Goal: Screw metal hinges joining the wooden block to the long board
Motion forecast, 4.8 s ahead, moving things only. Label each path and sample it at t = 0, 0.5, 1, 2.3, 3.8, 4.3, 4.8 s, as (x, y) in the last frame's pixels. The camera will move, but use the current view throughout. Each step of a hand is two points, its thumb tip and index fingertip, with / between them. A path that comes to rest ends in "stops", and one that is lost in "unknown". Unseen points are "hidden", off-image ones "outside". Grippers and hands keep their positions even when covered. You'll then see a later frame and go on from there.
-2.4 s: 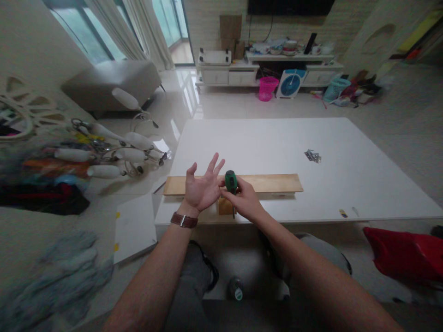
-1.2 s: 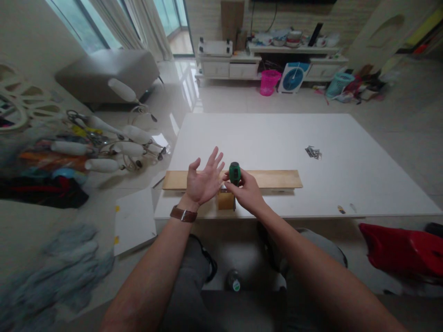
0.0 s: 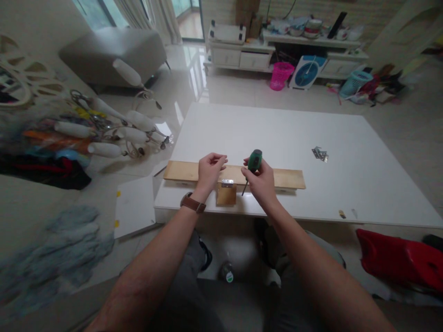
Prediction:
green-handled screwdriver: (252, 168) (253, 174) (245, 169) (233, 163) stops
left hand: (229, 155)/(226, 158) (233, 159)/(229, 166) (241, 171)/(240, 169) (239, 158)/(237, 161) (250, 177)/(238, 169) (255, 175)/(242, 166) (251, 177)/(239, 168)
right hand: (242, 167)/(243, 162) (242, 172)/(245, 166) (237, 167)/(239, 160) (287, 150)/(267, 142) (281, 153)/(257, 141) (284, 153)/(260, 140) (282, 154)/(256, 140)

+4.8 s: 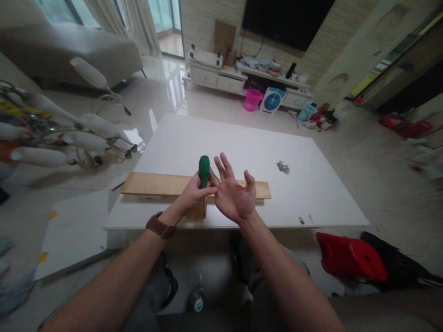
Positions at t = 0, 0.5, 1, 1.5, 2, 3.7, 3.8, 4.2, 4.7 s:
green-handled screwdriver: (204, 178) (203, 179) (203, 178) (204, 178) (204, 179) hidden (221, 181) (224, 183) (226, 185)
right hand: (245, 168)/(222, 155) (241, 169)/(218, 156) (239, 169)/(214, 155) (238, 170)/(212, 154) (239, 169)/(216, 157) (154, 245)/(166, 213) (150, 249)/(167, 224) (151, 248)/(169, 224) (153, 247)/(167, 224)

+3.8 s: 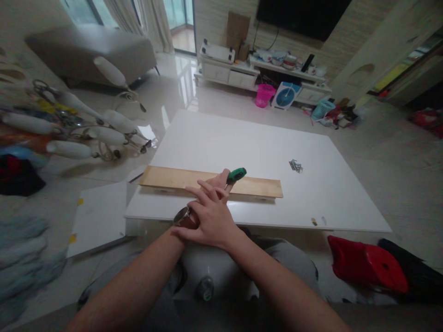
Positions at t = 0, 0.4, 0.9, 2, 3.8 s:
green-handled screwdriver: (233, 177) (236, 179) (237, 182) (238, 184) (242, 186)
right hand: (168, 238)/(182, 216) (168, 237)/(183, 216) (170, 236)/(182, 215) (170, 230)/(182, 212) (179, 227)/(182, 208)

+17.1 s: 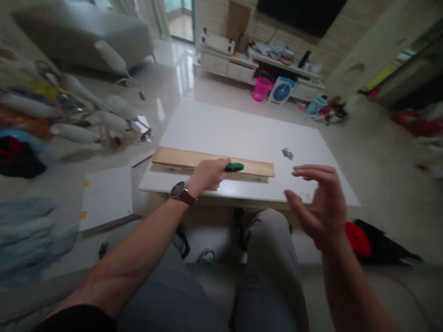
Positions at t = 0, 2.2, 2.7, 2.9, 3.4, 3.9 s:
green-handled screwdriver: (231, 167) outside (253, 325) (263, 292) (238, 169) (246, 144)
left hand: (225, 173)/(226, 168) outside outside/(247, 325) (260, 305)/(259, 292) (243, 177)/(243, 171) (203, 166)/(200, 164)

